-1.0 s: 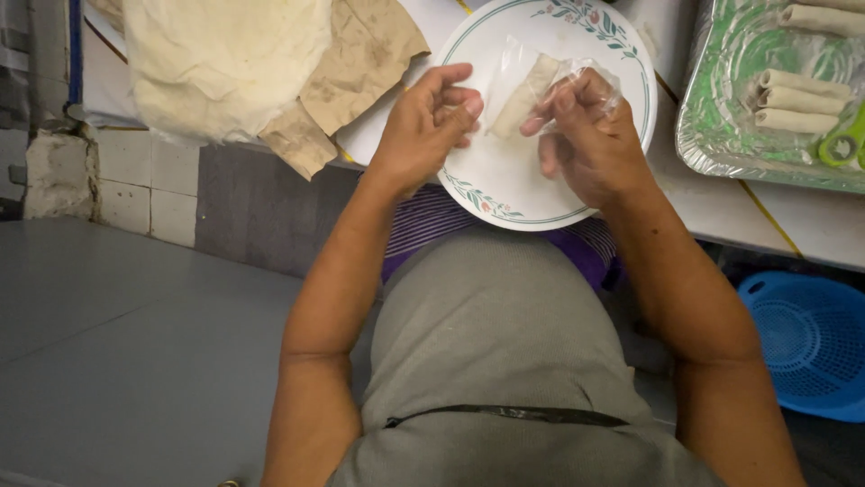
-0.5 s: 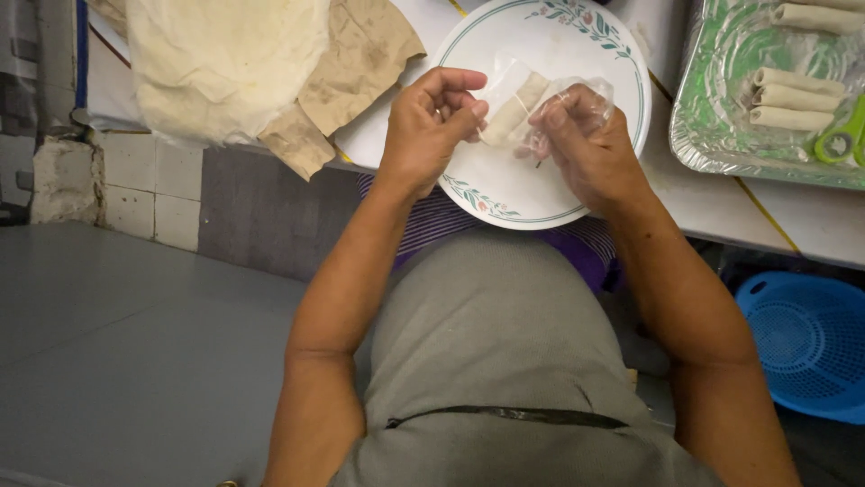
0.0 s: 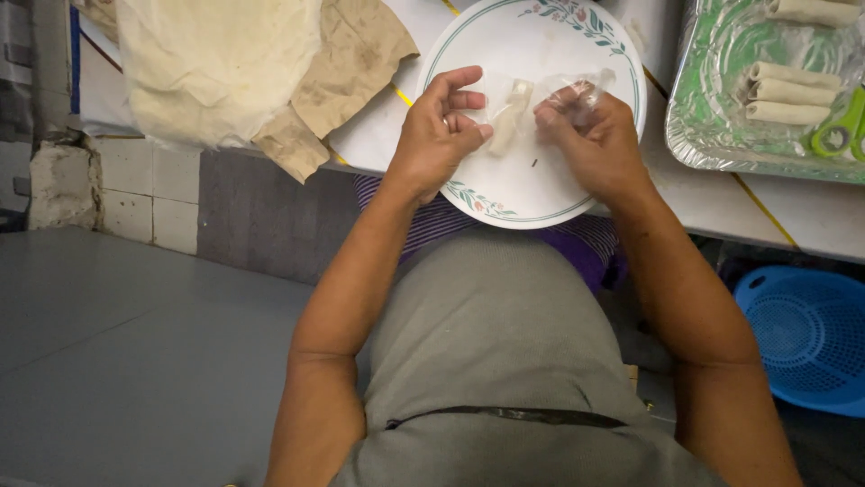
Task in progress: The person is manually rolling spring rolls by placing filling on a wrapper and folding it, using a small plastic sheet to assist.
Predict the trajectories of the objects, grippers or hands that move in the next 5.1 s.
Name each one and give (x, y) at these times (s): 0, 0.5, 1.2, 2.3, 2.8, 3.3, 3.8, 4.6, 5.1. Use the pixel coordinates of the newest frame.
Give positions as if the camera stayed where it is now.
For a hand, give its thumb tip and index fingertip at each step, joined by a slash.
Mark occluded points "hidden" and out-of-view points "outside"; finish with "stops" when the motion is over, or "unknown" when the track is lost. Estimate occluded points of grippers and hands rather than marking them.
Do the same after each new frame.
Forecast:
pale spring roll: (510, 119) (518, 106) (502, 129) (490, 146) (482, 153) (476, 155) (517, 161) (526, 135) (522, 136)
small clear plastic sheet: (543, 103) (558, 94) (536, 114) (533, 125) (527, 133) (525, 131) (547, 132) (566, 113) (559, 125)
left hand: (486, 129)/(477, 75) (494, 113)/(492, 111) (477, 101)/(470, 105) (463, 86)/(469, 92) (500, 137)/(497, 113) (494, 141)/(486, 142) (496, 151)/(490, 136) (505, 178)/(502, 115) (482, 132)/(482, 100)
right hand: (541, 110)/(543, 118) (548, 117)/(547, 124) (536, 129)/(523, 121) (527, 141)/(507, 120) (519, 151)/(503, 117) (520, 141)/(507, 118) (535, 130)/(527, 140) (557, 110)/(556, 119) (555, 122)/(543, 122)

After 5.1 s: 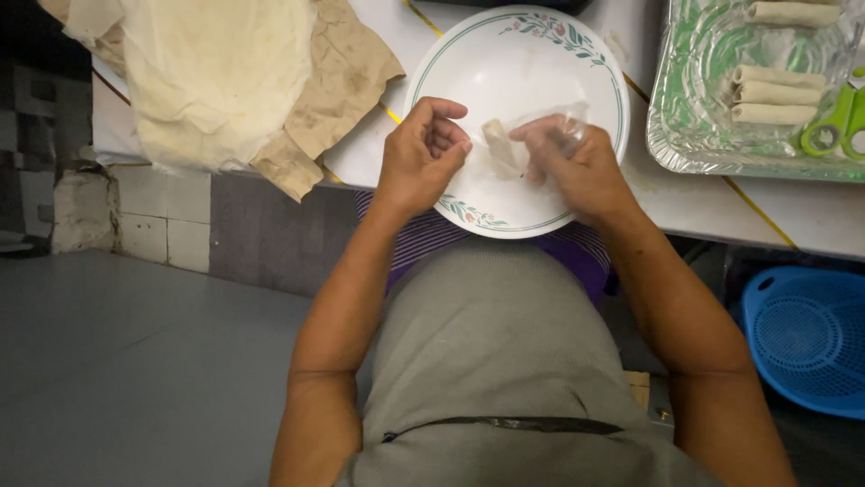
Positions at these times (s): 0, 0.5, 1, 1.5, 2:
pale spring roll: (501, 147) (491, 154) (484, 158) (485, 163) (483, 152)
small clear plastic sheet: (537, 135) (530, 136) (518, 145) (520, 140) (520, 139)
left hand: (464, 145)/(461, 114) (451, 157)/(453, 130) (454, 156)/(451, 126) (450, 147)/(448, 123) (452, 138)/(449, 118)
right hand: (532, 132)/(522, 133) (513, 156)/(523, 105) (503, 164)/(504, 146) (510, 137)/(499, 135) (515, 133)/(494, 136)

